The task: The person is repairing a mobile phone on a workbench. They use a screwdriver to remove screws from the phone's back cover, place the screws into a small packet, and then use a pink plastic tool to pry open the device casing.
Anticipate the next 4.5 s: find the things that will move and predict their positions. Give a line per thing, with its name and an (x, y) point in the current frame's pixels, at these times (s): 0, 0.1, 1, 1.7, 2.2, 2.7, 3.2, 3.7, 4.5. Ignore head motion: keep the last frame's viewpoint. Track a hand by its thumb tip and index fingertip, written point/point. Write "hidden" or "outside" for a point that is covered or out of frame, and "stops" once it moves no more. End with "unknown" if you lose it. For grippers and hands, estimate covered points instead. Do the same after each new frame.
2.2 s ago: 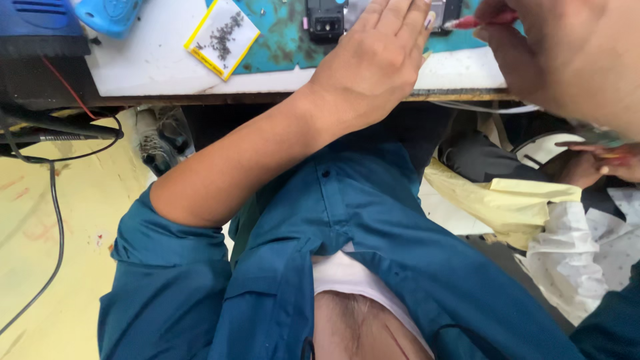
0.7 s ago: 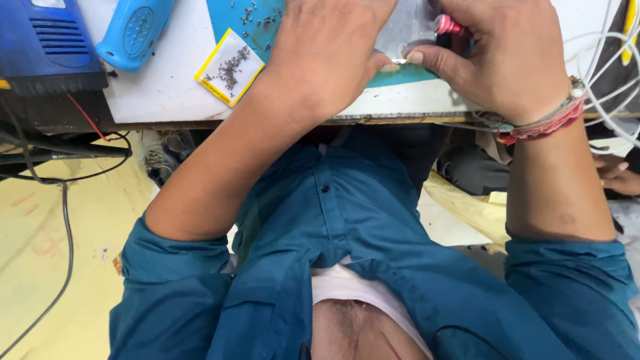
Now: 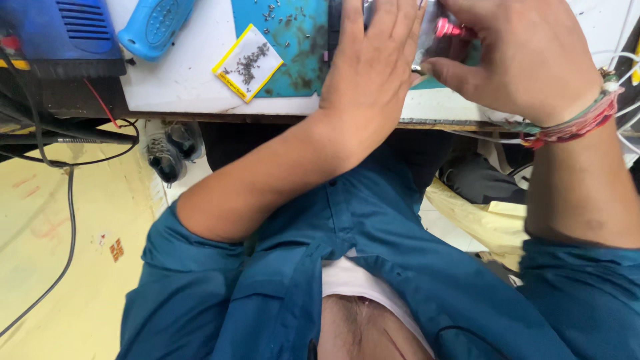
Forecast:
red precision screwdriver: (452, 29) outside hidden hidden hidden hidden hidden outside (412, 16)
left hand: (413, 68)/outside (421, 72)/outside (300, 80)/(287, 53) (321, 49)/(289, 5) (334, 24)/(326, 16) (286, 1)/outside (331, 11)/outside (342, 11)/outside unknown
right hand: (443, 66)/(462, 36) (459, 24)/(470, 18) outside (364, 5)/outside outside outside outside (433, 5)/outside (430, 20)/outside

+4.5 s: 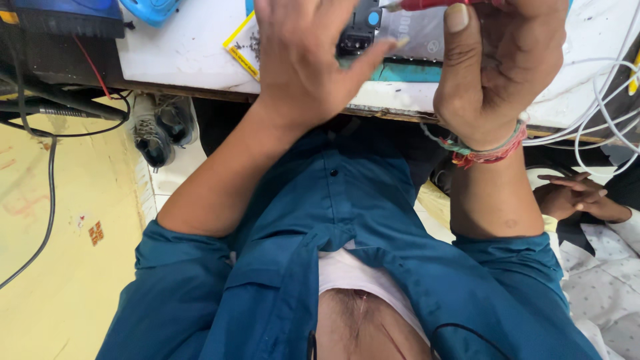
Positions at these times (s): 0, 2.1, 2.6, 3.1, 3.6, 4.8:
red precision screwdriver: (440, 3) (402, 12) (448, 9) (408, 4) outside outside
right hand: (456, 9)/outside (440, 21)/(443, 13) (443, 15)/outside (398, 10)/outside (387, 4)/outside outside

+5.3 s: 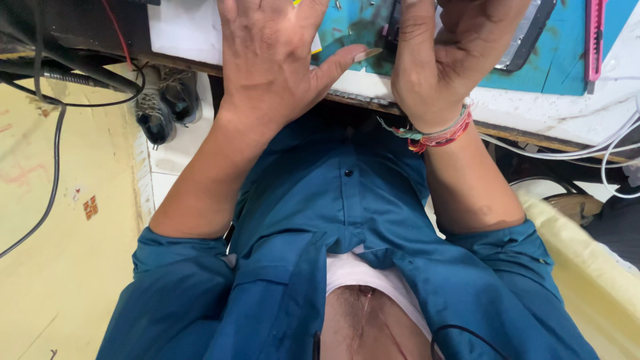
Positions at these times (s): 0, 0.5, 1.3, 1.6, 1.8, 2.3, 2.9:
red precision screwdriver: hidden hidden hidden hidden hidden (418, 11) (482, 35)
left hand: (357, 53)/outside (354, 56)/outside (336, 46)/outside (335, 42)/outside (340, 30)/outside (372, 29)/(375, 15) (385, 40)/(389, 27)
right hand: outside outside outside outside outside outside (469, 32)/(546, 16)

